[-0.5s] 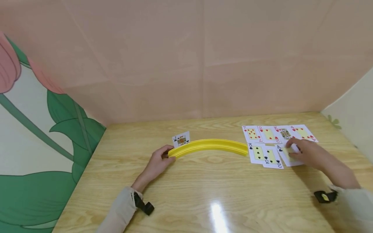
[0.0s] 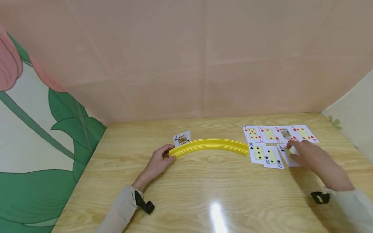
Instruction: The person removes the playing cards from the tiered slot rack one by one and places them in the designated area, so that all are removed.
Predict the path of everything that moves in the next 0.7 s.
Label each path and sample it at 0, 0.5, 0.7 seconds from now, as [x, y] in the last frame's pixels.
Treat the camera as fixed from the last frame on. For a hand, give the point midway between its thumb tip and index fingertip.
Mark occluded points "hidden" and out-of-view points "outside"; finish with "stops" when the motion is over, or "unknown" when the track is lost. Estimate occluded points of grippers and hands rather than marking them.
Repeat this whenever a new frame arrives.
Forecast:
right hand: [297, 153] [290, 151] [287, 149]

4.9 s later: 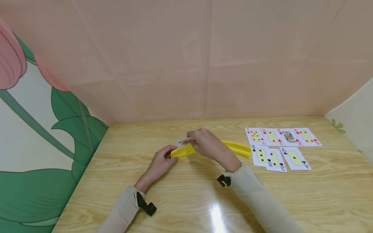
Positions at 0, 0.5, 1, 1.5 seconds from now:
jack of clubs playing card: [185, 142] [185, 140] [185, 137] [186, 134]
right hand: [197, 142] [196, 139] [194, 133] [194, 131]

